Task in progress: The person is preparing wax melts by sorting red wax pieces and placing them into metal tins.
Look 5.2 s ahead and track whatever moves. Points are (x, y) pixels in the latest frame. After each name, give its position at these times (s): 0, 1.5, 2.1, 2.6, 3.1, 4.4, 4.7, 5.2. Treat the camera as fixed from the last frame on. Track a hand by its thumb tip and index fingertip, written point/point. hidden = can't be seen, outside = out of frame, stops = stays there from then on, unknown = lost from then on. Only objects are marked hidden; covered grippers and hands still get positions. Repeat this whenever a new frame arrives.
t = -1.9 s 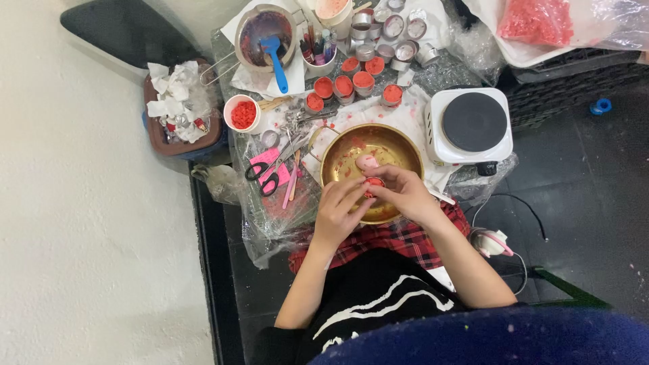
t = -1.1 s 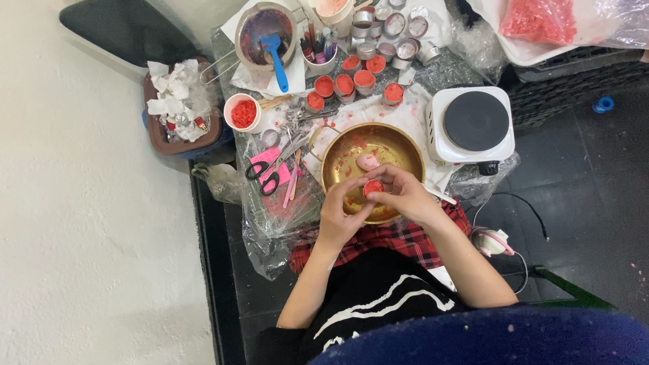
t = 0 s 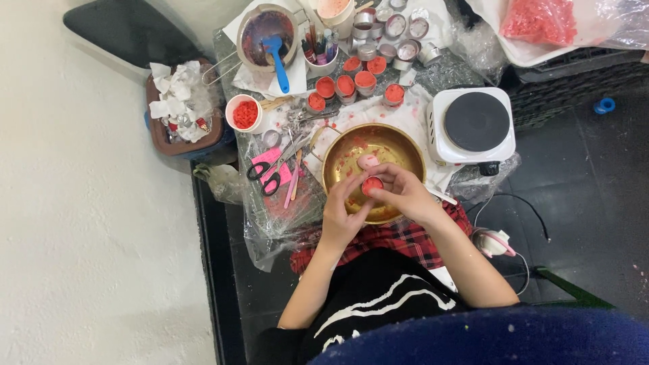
small metal tin filled with red wax: (372, 187) (373, 199) (330, 165) (331, 164) (356, 176) (373, 171) (372, 173) (366, 168)
long-handled pink and white spoon: (398, 173) (398, 173) (406, 175) (401, 182) hidden (423, 162) stops
left hand: (373, 199)/(351, 177) (381, 211)/(372, 180) (339, 173)/(315, 149) (341, 170)/(312, 145) (369, 188)/(339, 156) (378, 184)/(360, 151) (379, 184)/(360, 153) (371, 179)/(349, 151)
right hand: (373, 192)/(368, 174) (373, 196)/(362, 186) (380, 168)/(380, 159) (377, 191)/(373, 183) (379, 169)/(375, 144) (370, 172)/(363, 165) (370, 167)/(362, 169) (365, 174)/(366, 151)

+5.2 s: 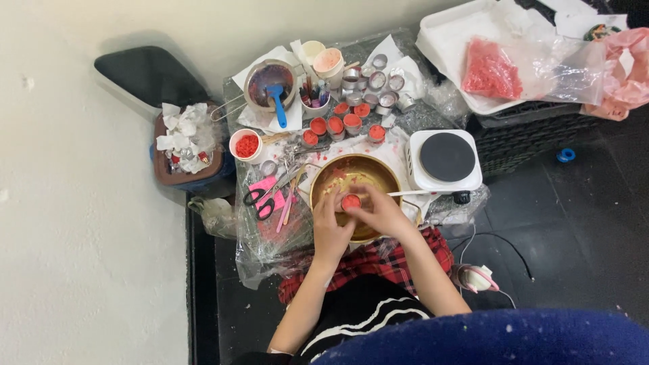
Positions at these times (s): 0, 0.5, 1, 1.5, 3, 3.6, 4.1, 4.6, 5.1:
small metal tin filled with red wax: (351, 204) (386, 130) (380, 127) (372, 137) stops
long-handled pink and white spoon: (398, 194) (386, 203) (362, 200) (331, 171) (283, 109) stops
clear zip bag of red wax pieces: (529, 71) (529, 71) (529, 71) (529, 71) (529, 71) (579, 24) outside (304, 129) (260, 175)
left hand: (355, 214)/(337, 187) (360, 213)/(335, 187) (350, 208)/(350, 203) (320, 195)/(299, 173) (389, 170)/(403, 158) (449, 123)/(451, 111) (432, 93)/(439, 95) (276, 197)/(273, 187) (224, 219)/(234, 206)
right hand: (350, 209)/(351, 189) (381, 139)/(383, 117) (374, 151)/(374, 121) (365, 184)/(356, 176) (491, 149)/(496, 132) (535, 111)/(537, 112) (540, 66)/(535, 55) (365, 180)/(360, 174) (303, 137)/(298, 107)

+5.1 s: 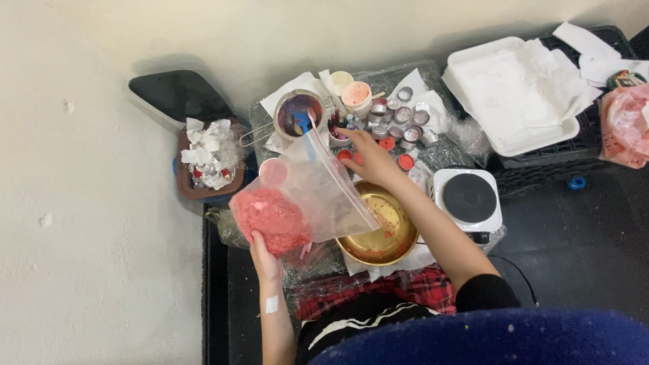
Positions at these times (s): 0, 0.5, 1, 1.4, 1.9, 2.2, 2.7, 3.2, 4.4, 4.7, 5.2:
long-handled pink and white spoon: (315, 130) (352, 118) (429, 175) (420, 195) (387, 198) (373, 203) (397, 202) (423, 202) (373, 219) (370, 221) (399, 208)
clear zip bag of red wax pieces: (299, 198) (299, 198) (310, 196) (325, 201) (322, 200) (323, 201) (327, 207) (295, 217) (330, 215) (331, 217) (311, 221)
left hand: (253, 232)/(261, 218) (251, 235)/(263, 221) (259, 230)/(268, 217) (276, 230)/(282, 220) (279, 230)/(275, 213) (291, 234)/(282, 206) (286, 238)/(276, 220) (252, 245)/(244, 228) (290, 237)/(283, 219) (301, 244)/(297, 229) (275, 245)/(262, 223)
right hand: (341, 160)/(338, 130) (360, 118)/(360, 112) (476, 174)/(473, 176) (456, 189)/(461, 188) (420, 190)/(422, 189) (408, 195)/(409, 194) (432, 194)/(433, 192) (460, 197)/(460, 196) (406, 210)/(402, 210) (403, 210)/(399, 211) (433, 200)/(429, 202)

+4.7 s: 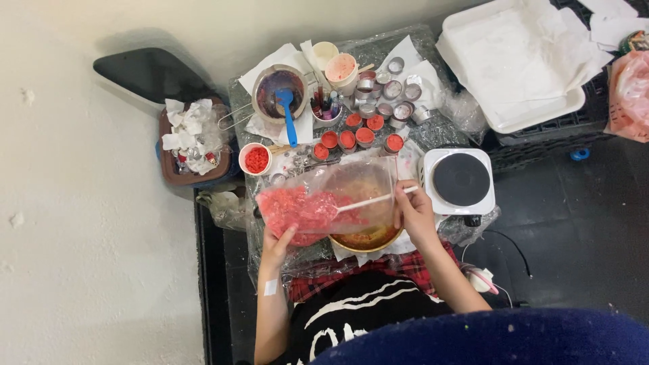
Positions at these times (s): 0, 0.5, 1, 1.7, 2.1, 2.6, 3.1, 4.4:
long-handled pink and white spoon: (365, 203) (395, 188) (413, 202) (443, 191) (390, 195) (364, 204) (386, 190) (391, 202)
clear zip bag of red wax pieces: (324, 200) (304, 205) (285, 205) (298, 195) (307, 192) (318, 194) (314, 196) (302, 189)
left hand: (295, 228)/(291, 212) (268, 230)/(254, 207) (245, 231)/(234, 213) (254, 221)/(246, 202) (260, 219)/(257, 199) (274, 215)/(267, 191) (273, 222)/(255, 199) (253, 215)/(264, 190)
right hand: (399, 190)/(395, 191) (431, 179)/(427, 181) (437, 213)/(437, 212) (491, 198)/(489, 194) (417, 206)/(411, 203) (400, 202)/(392, 201) (424, 187)/(416, 188) (420, 206)/(412, 207)

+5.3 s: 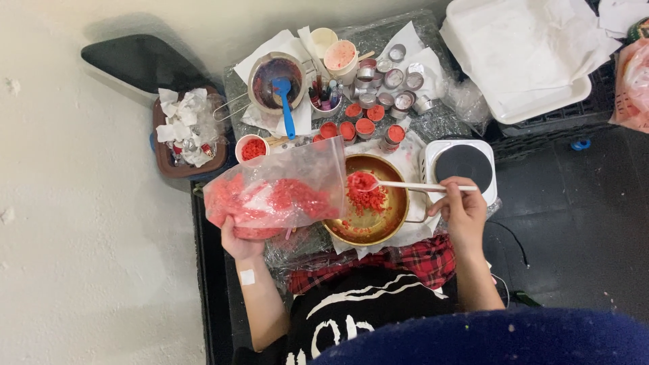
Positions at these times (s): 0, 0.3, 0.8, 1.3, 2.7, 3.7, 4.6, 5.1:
long-handled pink and white spoon: (414, 186) (416, 189) (391, 193) (378, 203) (416, 190) (375, 203) (415, 190) (386, 202)
clear zip bag of red wax pieces: (277, 189) (275, 189) (294, 186) (293, 180) (283, 182) (300, 184) (284, 183) (298, 178)
left hand: (229, 217)/(235, 190) (227, 217)/(231, 191) (242, 209)/(249, 184) (244, 198)/(253, 175) (233, 208)/(238, 183) (246, 192)/(259, 168) (232, 206)/(240, 181) (245, 195)/(261, 171)
right hand: (452, 185)/(444, 183) (440, 203)/(436, 202) (423, 205)/(414, 204) (414, 197)/(405, 200) (456, 199)/(448, 199) (411, 200)/(402, 204) (453, 205)/(441, 203) (425, 213)/(418, 216)

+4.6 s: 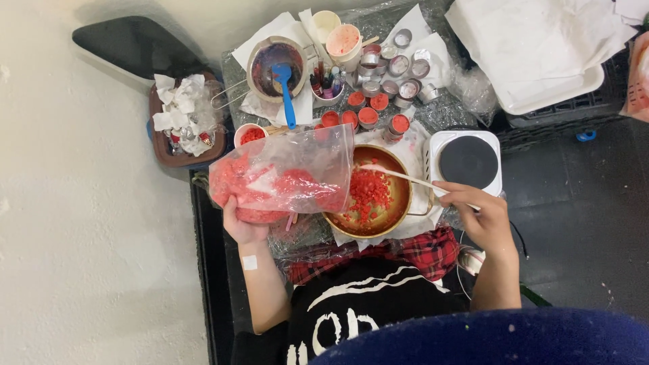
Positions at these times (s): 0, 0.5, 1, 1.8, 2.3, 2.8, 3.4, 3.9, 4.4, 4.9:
long-handled pink and white spoon: (419, 182) (388, 194) (388, 195) (419, 178) (405, 181) (369, 184) (394, 193) (374, 189) (371, 181) (371, 177)
clear zip bag of red wax pieces: (284, 173) (298, 168) (307, 166) (282, 173) (296, 165) (305, 161) (303, 167) (302, 167) (306, 170) (308, 165)
left hand: (230, 197)/(238, 171) (244, 187)/(260, 161) (262, 181)/(266, 160) (231, 199)/(237, 170) (242, 189)/(256, 163) (251, 180)/(258, 151) (252, 191)/(259, 163) (253, 191)/(260, 164) (261, 197)/(267, 168) (259, 196)/(264, 168)
right hand: (457, 198)/(445, 197) (429, 206)/(421, 209) (427, 187)/(417, 191) (454, 188)/(445, 187) (440, 194)/(432, 194) (406, 207)/(396, 206) (425, 195)/(417, 192) (411, 188)/(402, 186) (410, 184)/(401, 180) (410, 184)/(402, 179)

